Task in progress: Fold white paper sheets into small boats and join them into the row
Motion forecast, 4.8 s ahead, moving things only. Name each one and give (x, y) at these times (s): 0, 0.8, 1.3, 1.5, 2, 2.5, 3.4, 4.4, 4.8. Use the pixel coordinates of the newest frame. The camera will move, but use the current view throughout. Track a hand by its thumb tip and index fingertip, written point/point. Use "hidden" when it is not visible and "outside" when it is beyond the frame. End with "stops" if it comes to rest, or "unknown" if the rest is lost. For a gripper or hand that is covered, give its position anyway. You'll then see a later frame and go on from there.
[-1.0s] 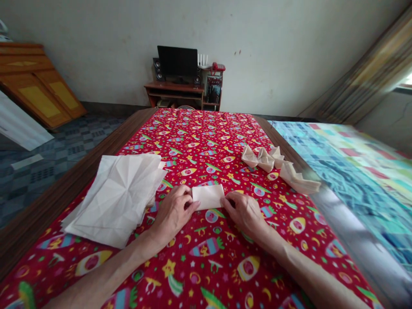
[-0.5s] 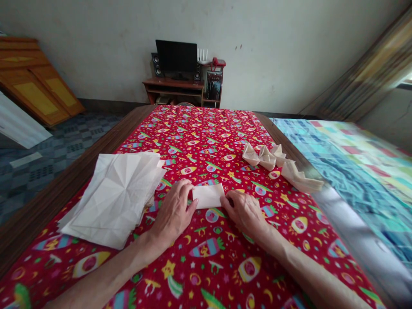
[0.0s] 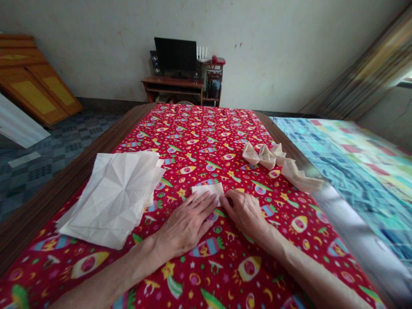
small folded white paper sheet: (208, 194) (208, 195) (208, 196) (209, 196) (208, 195) (209, 195) (220, 182) (216, 192) (216, 191)
left hand: (213, 221)/(222, 204) (205, 223)/(214, 204) (202, 222)/(207, 205) (210, 216)/(211, 196) (198, 212)/(201, 194) (195, 206)/(200, 190) (192, 203)/(199, 181) (205, 202)/(204, 208) (206, 198)/(203, 204)
right hand: (224, 197)/(229, 205) (220, 235)/(214, 205) (223, 221)/(216, 206) (216, 212)/(212, 198) (223, 197)/(218, 184) (220, 201)/(227, 197) (232, 196)/(233, 200) (226, 223)/(216, 216) (226, 219)/(217, 210)

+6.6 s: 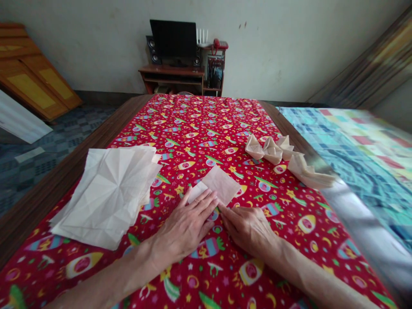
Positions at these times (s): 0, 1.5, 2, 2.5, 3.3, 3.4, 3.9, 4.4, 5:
small folded white paper sheet: (217, 187) (216, 188) (216, 188) (221, 194) (218, 194) (218, 196) (216, 193) (214, 191) (214, 190)
left hand: (214, 223)/(221, 201) (200, 212)/(206, 205) (207, 209)/(211, 204) (204, 195)/(212, 193) (193, 214)/(212, 202) (192, 214)/(212, 203) (195, 215)/(213, 205) (195, 219)/(214, 206) (196, 220)/(216, 207)
right hand: (226, 215)/(218, 206) (225, 213)/(222, 210) (238, 186)/(236, 167) (233, 209)/(225, 209) (225, 224)/(218, 220) (223, 224)/(216, 224) (223, 200)/(229, 208) (221, 197)/(228, 203) (220, 198)/(228, 202)

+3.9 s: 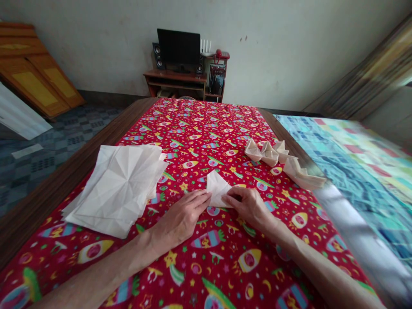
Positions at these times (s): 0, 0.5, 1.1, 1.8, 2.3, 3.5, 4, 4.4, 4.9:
left hand: (198, 209)/(215, 200) (198, 213)/(216, 202) (199, 215)/(218, 203) (201, 214)/(219, 203) (201, 214)/(217, 203) (222, 217)/(228, 198) (215, 191)/(221, 171) (213, 185)/(219, 162) (204, 186)/(209, 175)
right hand: (224, 197)/(229, 204) (222, 195)/(228, 200) (221, 195)/(228, 199) (222, 194)/(226, 196) (220, 232)/(211, 208) (235, 223)/(224, 211) (232, 201)/(239, 189) (232, 187)/(233, 187) (227, 184)/(223, 175)

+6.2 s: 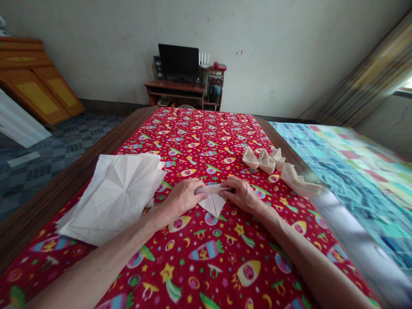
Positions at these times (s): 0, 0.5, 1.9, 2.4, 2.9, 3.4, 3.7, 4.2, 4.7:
left hand: (204, 194)/(202, 195) (197, 201)/(201, 204) (197, 222)/(204, 202) (215, 219)/(223, 203) (198, 189)/(198, 184) (204, 200)/(197, 195) (203, 199)/(202, 198) (198, 196)/(203, 199) (199, 200)/(199, 203)
right hand: (221, 193)/(221, 191) (227, 195)/(223, 197) (232, 214)/(223, 197) (231, 210)/(223, 198) (227, 200)/(227, 202) (223, 196)/(226, 174) (225, 194)/(225, 177) (230, 196)/(226, 201) (231, 202)/(227, 204)

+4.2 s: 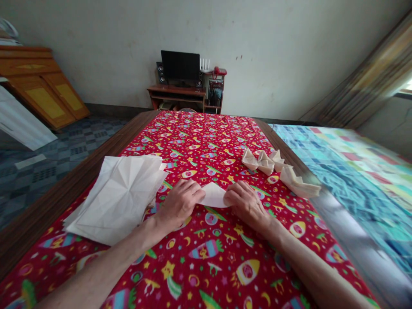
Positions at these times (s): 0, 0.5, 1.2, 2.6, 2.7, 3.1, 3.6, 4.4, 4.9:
small folded white paper sheet: (213, 196) (212, 193) (211, 194) (212, 192) (212, 192) (210, 194) (205, 192) (205, 187) (210, 189)
left hand: (199, 196)/(203, 199) (199, 200)/(199, 203) (198, 193)/(192, 199) (214, 218)/(217, 199) (209, 218)/(213, 200) (194, 215)/(199, 199) (186, 198)/(193, 189) (195, 196)/(194, 175) (204, 190)/(207, 192)
right hand: (229, 196)/(226, 201) (230, 202)/(226, 205) (228, 195)/(234, 202) (221, 221)/(214, 199) (222, 220)/(216, 199) (223, 213)/(218, 199) (216, 199)/(217, 201) (215, 194)/(216, 196) (218, 191)/(217, 192)

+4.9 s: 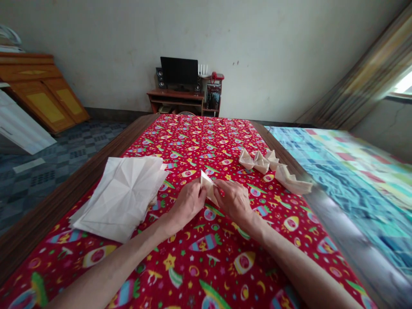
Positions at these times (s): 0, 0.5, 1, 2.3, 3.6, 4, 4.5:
small folded white paper sheet: (208, 187) (211, 193) (210, 195) stops
left hand: (203, 188)/(206, 190) (201, 189)/(209, 186) (201, 194)/(210, 187) (201, 195)/(202, 198) (210, 207)/(215, 194) (207, 209)/(212, 193) (195, 200)/(199, 193)
right hand: (216, 188)/(215, 190) (221, 190)/(216, 188) (218, 194)/(214, 193) (217, 194)/(216, 198) (217, 189)/(218, 192) (221, 202)/(210, 195) (229, 203)/(216, 194)

